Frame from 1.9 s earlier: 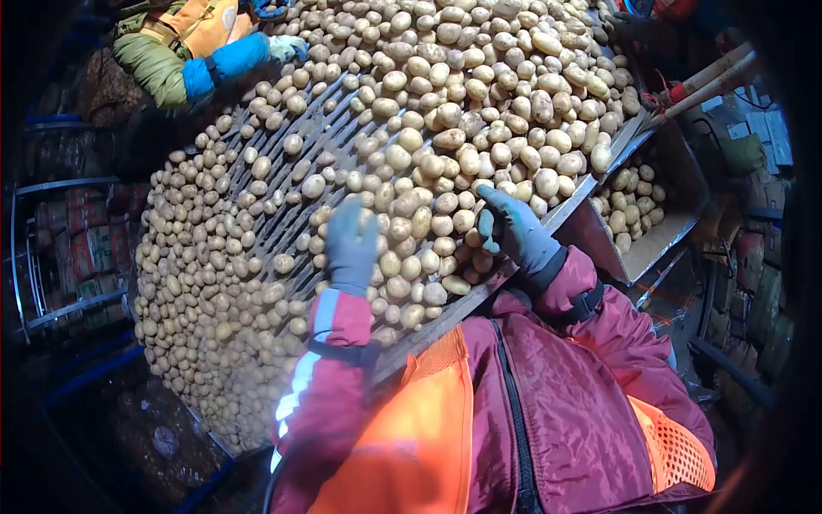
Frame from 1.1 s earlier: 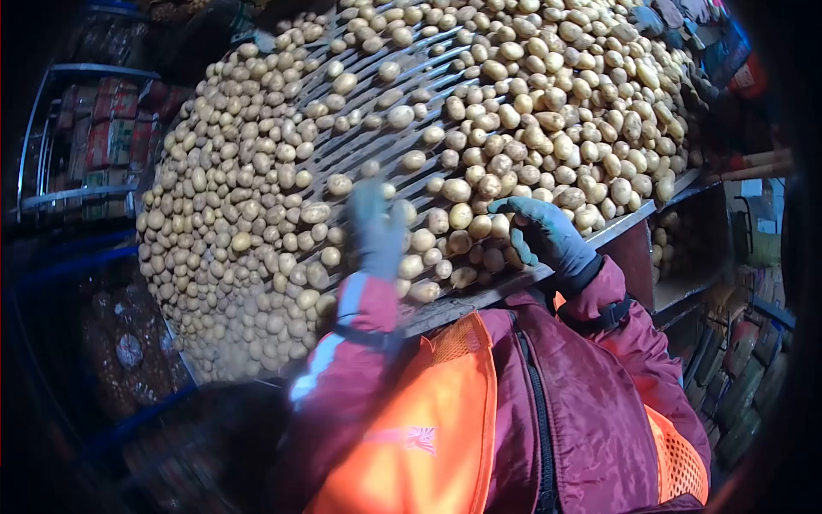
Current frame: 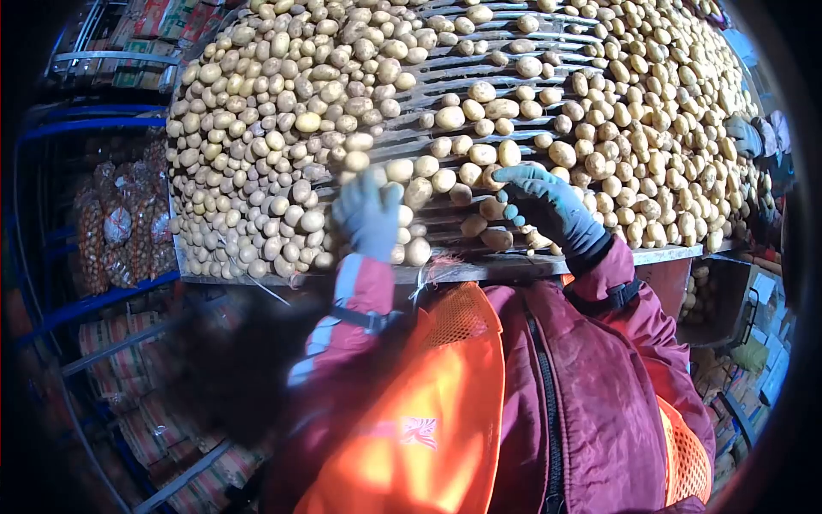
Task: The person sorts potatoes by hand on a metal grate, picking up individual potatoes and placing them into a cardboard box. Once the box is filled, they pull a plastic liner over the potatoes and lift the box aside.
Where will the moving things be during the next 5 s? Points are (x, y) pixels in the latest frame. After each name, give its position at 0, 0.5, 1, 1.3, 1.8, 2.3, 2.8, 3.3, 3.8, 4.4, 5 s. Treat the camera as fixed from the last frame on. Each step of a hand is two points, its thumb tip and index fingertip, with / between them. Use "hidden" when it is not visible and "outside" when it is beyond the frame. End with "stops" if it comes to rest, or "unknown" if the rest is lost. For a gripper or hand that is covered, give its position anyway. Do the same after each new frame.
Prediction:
handful of small potatoes: hidden (532, 205) (523, 207) (541, 211) (543, 214) (554, 216) (565, 217) (552, 212) (540, 216) (572, 216) (585, 217)
left hand: (397, 189)/(371, 171) (371, 137)/(345, 123) (407, 149)/(401, 135) (440, 137)/(433, 129) (439, 127)/(434, 109) (537, 206)/(528, 186) (370, 203)/(340, 196) (298, 219)/(273, 218) (312, 136)/(284, 131) (394, 60)/(360, 47) (384, 57)/(349, 41)
right hand: (520, 183)/(502, 179) (540, 201)/(524, 190) (532, 191)/(516, 187) (542, 190)/(523, 193) (544, 192)/(526, 194) (542, 170)/(519, 182) (561, 190)/(541, 195) (552, 184)/(533, 189) (538, 189)/(519, 193) (578, 193)/(559, 193) (592, 191)/(570, 195)

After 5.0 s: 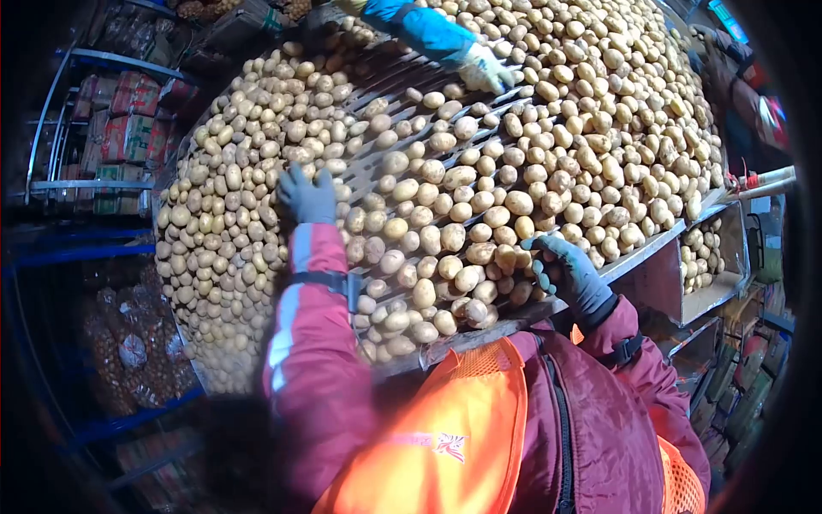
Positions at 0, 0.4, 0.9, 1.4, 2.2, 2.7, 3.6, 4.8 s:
handful of small potatoes: (548, 265) (554, 263) (527, 264) (507, 265) (499, 265) (490, 254) (485, 250) (507, 228)
left hand: (326, 169)/(291, 163) (461, 154)/(444, 124) (424, 190)/(395, 163) (333, 200)/(304, 182) (395, 196)/(377, 176) (378, 230)/(367, 214) (468, 244)/(463, 224) (456, 161)/(447, 147)
right hand: (547, 239)/(529, 249) (555, 241)/(537, 247) (525, 246)/(509, 250) (504, 245)/(488, 250) (492, 239)/(478, 247) (482, 233)/(468, 244) (481, 217)/(465, 227) (507, 211)/(488, 208)

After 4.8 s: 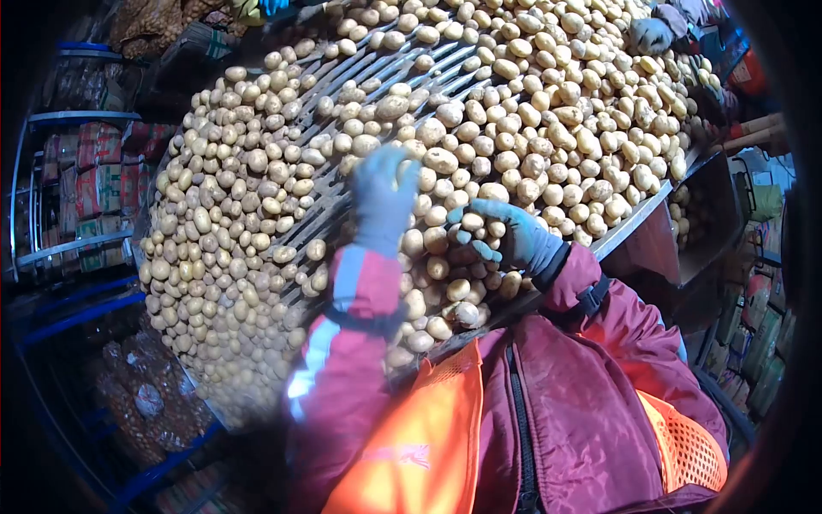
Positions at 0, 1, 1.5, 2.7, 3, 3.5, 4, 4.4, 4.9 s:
handful of small potatoes: (483, 230) (495, 235) (479, 248) (471, 253) (468, 258) (468, 252) (557, 247) (615, 244) (670, 240)
small pale potato: hidden hidden hidden hidden hidden (359, 215) (486, 246) (561, 254) (673, 253)
left hand: (417, 168)/(406, 154) (483, 219)/(468, 196) (319, 203)/(307, 193) (326, 212)/(323, 204) (360, 219)/(353, 208) (362, 226)/(361, 203) (481, 264)/(483, 230) (553, 269)/(565, 236) (604, 228)/(608, 192)
right hand: (480, 212)/(459, 211) (483, 194)/(471, 214) (468, 219)/(457, 240) (461, 240)/(449, 248) (453, 261)/(443, 259) (459, 237)/(441, 236) (471, 237)/(460, 229) (532, 260)/(539, 229) (687, 227)/(669, 212)

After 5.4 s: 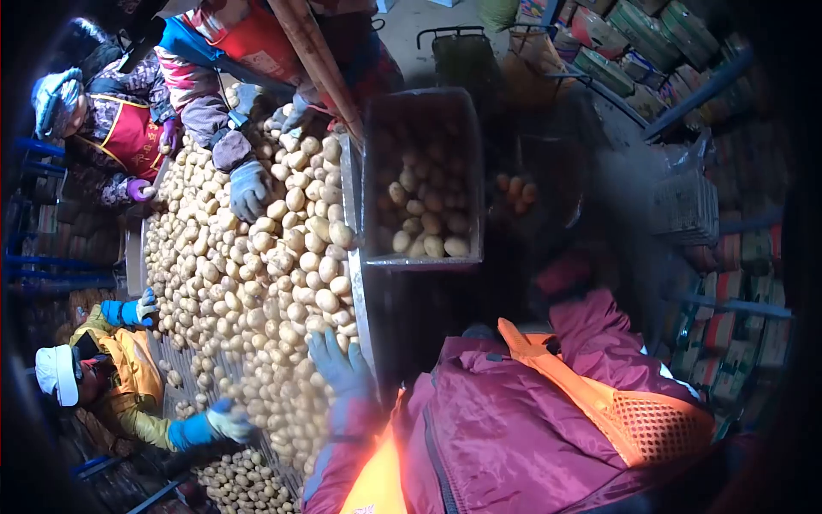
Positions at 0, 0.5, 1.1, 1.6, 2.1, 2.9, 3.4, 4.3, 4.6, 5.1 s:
round tan potato: hidden hidden hidden hidden (298, 425) (297, 434) (359, 410) hidden hidden hidden
left hand: (354, 345)/(328, 331) (352, 343)/(329, 329) (329, 399)/(307, 389) (316, 481)/(304, 482) (305, 429)/(290, 421) (291, 442)/(288, 427) (307, 426)/(310, 409) (292, 478)/(286, 473) (325, 501)/(320, 503) (309, 466)/(299, 464)
right hand: (547, 203)/(535, 211) (446, 137)/(432, 144) (339, 256)/(327, 267) (295, 356)/(295, 364) (315, 415)/(315, 419) (329, 412)/(330, 418) (332, 402)/(334, 409) (322, 412)/(315, 408) (361, 501)/(362, 496) (351, 505)/(349, 498)

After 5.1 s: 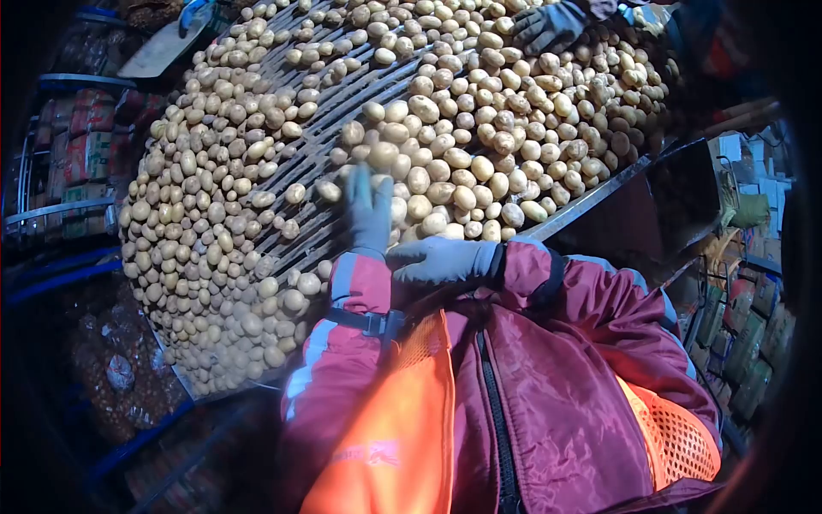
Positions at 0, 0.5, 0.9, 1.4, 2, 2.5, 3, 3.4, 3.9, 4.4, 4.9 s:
large oval potato: hidden hidden hidden (420, 120) (454, 147) (461, 143) (469, 112) hidden hidden hidden hidden
blemished yellow potato: (352, 132) (352, 132) (352, 132) (352, 132) (352, 132) (351, 134) (357, 134) (408, 135) (598, 206) (700, 290) hidden
left hand: (382, 182)/(363, 166) (332, 218)/(327, 201) (327, 225)/(326, 207) (339, 206)/(339, 192) (355, 162)/(368, 148) (355, 142)/(348, 129) (362, 144)/(351, 118) (416, 150)/(409, 112) (540, 186)/(541, 165) (583, 194)/(581, 180) (514, 196)/(512, 177)
right hand: (399, 276)/(386, 263) (411, 112)/(398, 100) (411, 113)/(407, 110) (417, 134)/(429, 121) (470, 140)/(461, 158) (481, 147)/(465, 156) (479, 175)/(463, 170) (478, 164)/(459, 151) (619, 189)/(610, 192) (715, 280)/(713, 283) (615, 196)/(603, 183)

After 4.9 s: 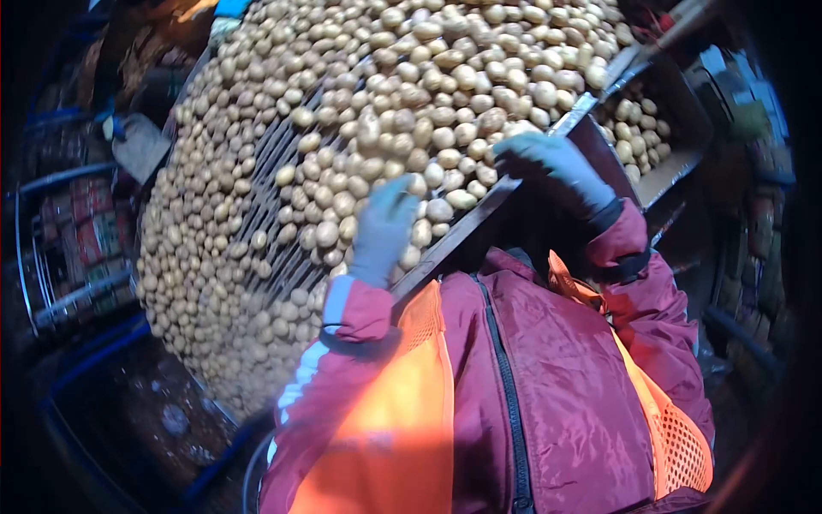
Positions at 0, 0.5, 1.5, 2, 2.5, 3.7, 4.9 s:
heap of large potatoes: (372, 186) (335, 245) (346, 216) (374, 158) (430, 61) (421, 74) hidden
left hand: (412, 200)/(408, 181) (279, 312)/(266, 308) (291, 222)/(277, 219) (315, 163)/(299, 164) (373, 39)/(355, 36) (352, 136)/(324, 118) (338, 131)/(321, 130)
right hand: (517, 167)/(501, 156) (355, 314)/(361, 313) (346, 309)/(334, 288) (375, 262)/(378, 259) (410, 145)/(409, 140) (469, 18)/(469, 2) (611, 39)/(585, 43)

